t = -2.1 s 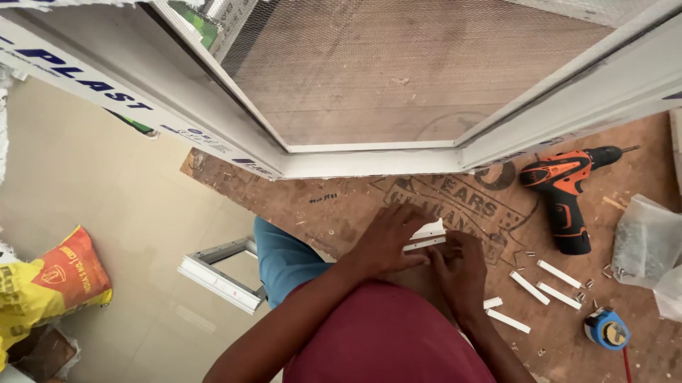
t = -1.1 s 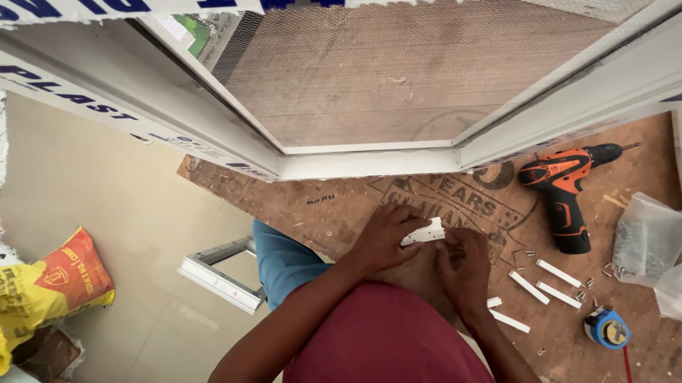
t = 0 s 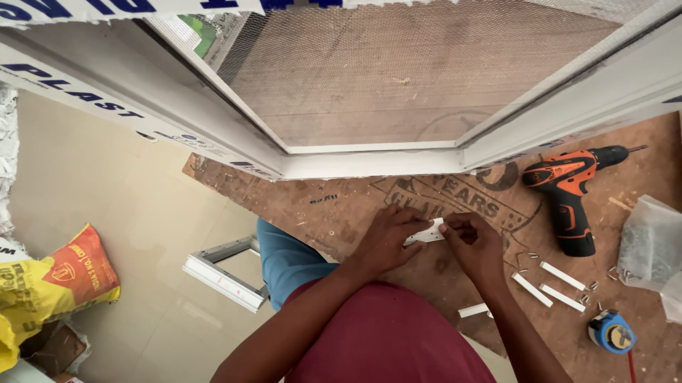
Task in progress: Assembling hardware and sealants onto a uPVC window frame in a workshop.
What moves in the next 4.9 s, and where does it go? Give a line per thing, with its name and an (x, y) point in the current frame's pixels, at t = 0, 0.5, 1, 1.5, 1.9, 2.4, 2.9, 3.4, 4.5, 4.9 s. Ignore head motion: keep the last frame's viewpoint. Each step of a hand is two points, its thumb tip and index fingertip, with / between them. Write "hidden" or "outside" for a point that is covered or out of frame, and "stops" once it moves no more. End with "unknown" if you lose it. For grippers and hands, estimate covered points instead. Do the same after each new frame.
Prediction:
right hand: (443, 228)/(450, 219) (437, 227)/(447, 220) (437, 225)/(446, 219) (437, 224)/(451, 214) (448, 223)/(465, 211) (457, 238)/(449, 216) (452, 237)/(448, 216) (452, 236)/(452, 212) stops

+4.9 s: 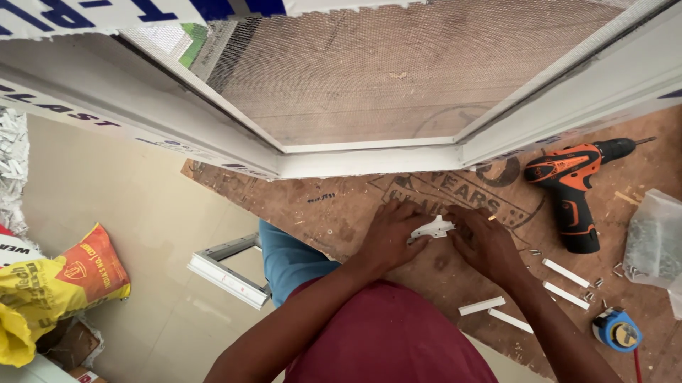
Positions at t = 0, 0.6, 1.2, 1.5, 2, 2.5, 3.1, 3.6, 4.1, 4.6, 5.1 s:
white plastic strip: hidden (434, 219) (432, 222) (431, 221) (426, 217) (415, 185) (412, 178) (406, 176) stops
white plastic strip: (436, 227) (465, 220) (486, 212) (486, 210) (486, 210) (486, 210) (486, 210) (486, 210) (486, 210) (461, 191) (407, 188)
white plastic strip: hidden hidden hidden hidden (474, 218) (479, 220) (479, 220) (479, 220) (479, 220) (461, 198) (407, 195)
white plastic strip: (429, 235) (429, 235) (428, 235) (427, 235) (419, 240) (411, 235) (406, 231) (405, 211) (407, 205) stops
left hand: (428, 240)/(433, 219) (426, 240)/(429, 220) (426, 240)/(430, 220) (427, 240)/(432, 216) (405, 228)/(418, 221) (396, 190)/(402, 179) (396, 187)/(397, 184) (388, 189)/(397, 178) stops
right hand: (452, 236)/(451, 208) (488, 224)/(483, 200) (506, 220)/(502, 196) (464, 243)/(461, 223) (443, 250)/(441, 239) (436, 246)/(433, 239) (431, 241)/(429, 232) (428, 218)/(428, 209) (427, 214)/(428, 197) (477, 209)/(475, 193) (432, 198)/(427, 186)

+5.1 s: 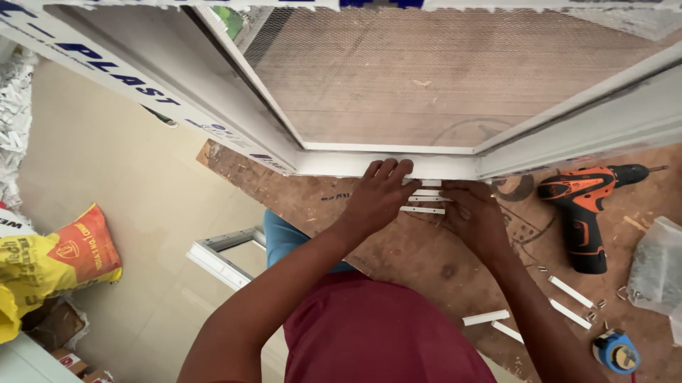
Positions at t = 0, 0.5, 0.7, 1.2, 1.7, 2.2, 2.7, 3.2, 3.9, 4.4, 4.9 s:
white plastic strip: (426, 193) (425, 189) (426, 189) (427, 188) (431, 189) (430, 188) (431, 188) (432, 187) (428, 186) (430, 187) (440, 188)
white plastic strip: (422, 211) (422, 211) (422, 211) (422, 211) (419, 209) (422, 198) (424, 197) (426, 196) stops
left hand: (404, 194)/(416, 184) (403, 191)/(416, 182) (406, 192)/(417, 182) (410, 191)/(417, 184) (409, 192)/(417, 183) (409, 192)/(417, 182) (418, 202)/(417, 184) stops
right hand: (449, 205)/(445, 193) (439, 200)/(438, 190) (441, 201)/(441, 189) (438, 198)/(443, 191) (435, 218)/(436, 210) (435, 206)/(436, 200) (436, 207)/(438, 199) (436, 206)/(437, 198) (438, 192)/(442, 186) (454, 202)/(444, 189) (464, 197)/(461, 185)

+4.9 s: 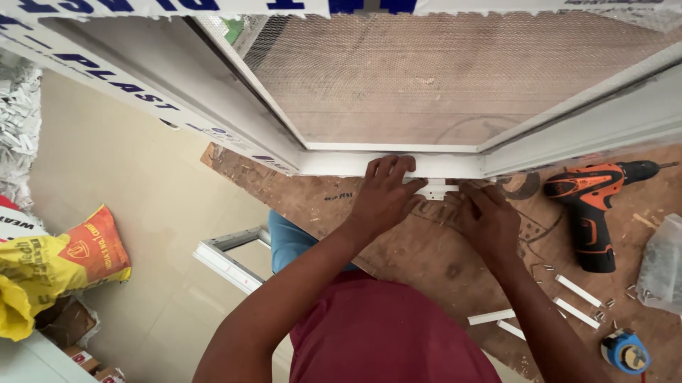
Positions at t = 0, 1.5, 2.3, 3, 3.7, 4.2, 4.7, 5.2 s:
white plastic strip: (442, 188) (487, 186) (487, 186) (487, 186) (487, 186) (487, 186) (488, 187) (477, 194)
right hand: (467, 197)/(464, 185) (440, 206)/(439, 196) (443, 205)/(439, 193) (454, 204)/(449, 196) (446, 198)/(447, 189) (442, 199)/(445, 193) (450, 199)/(454, 191) (483, 204)/(484, 196)

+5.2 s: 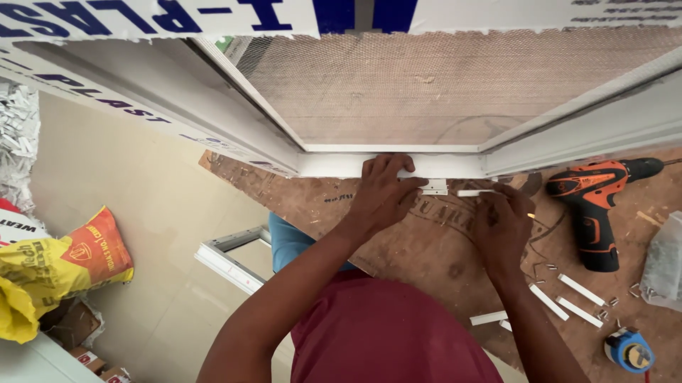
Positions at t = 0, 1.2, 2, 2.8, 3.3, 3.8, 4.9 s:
white plastic strip: (477, 193) (427, 199) (429, 202) (438, 204) (423, 206) stops
white plastic strip: (489, 318) (489, 318) (489, 318) (501, 320) (411, 244) (379, 197) (375, 198)
left hand: (419, 196)/(423, 185) (418, 207)/(425, 187) (418, 210)/(426, 189) (431, 212)/(442, 193) (394, 255)/(405, 245) (360, 203)/(369, 190) (371, 210)/(375, 198)
right hand: (483, 202)/(484, 195) (434, 208)/(455, 196) (485, 247)/(507, 228) (514, 325)/(511, 309) (424, 248)/(420, 241) (416, 253)/(417, 247) (432, 260)/(430, 252)

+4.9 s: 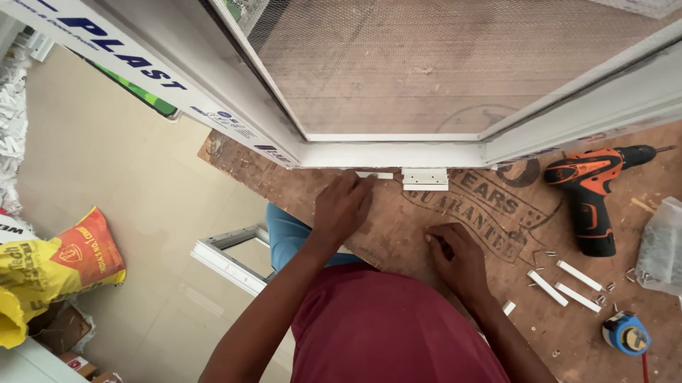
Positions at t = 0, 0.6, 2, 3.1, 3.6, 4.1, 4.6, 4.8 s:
white plastic strip: (374, 174) (376, 172) (363, 159) stops
white plastic strip: (508, 309) (508, 309) (418, 221) (366, 168) stops
white plastic strip: (548, 287) (548, 287) (429, 235) (390, 208) (363, 178) (361, 174) (372, 173) (374, 172)
left hand: (369, 191)/(373, 178) (369, 182)/(374, 173) (407, 223)/(406, 209) (360, 174)/(350, 169) (345, 175)/(338, 165) (348, 175)/(340, 162) (354, 176)/(345, 163) (356, 174)/(348, 163)
right hand: (430, 239)/(429, 232) (433, 241)/(431, 233) (420, 235)/(415, 213) (406, 217)/(401, 206) (382, 191)/(377, 184) (381, 183)/(377, 173) (437, 198)/(439, 191) (458, 208)/(460, 201)

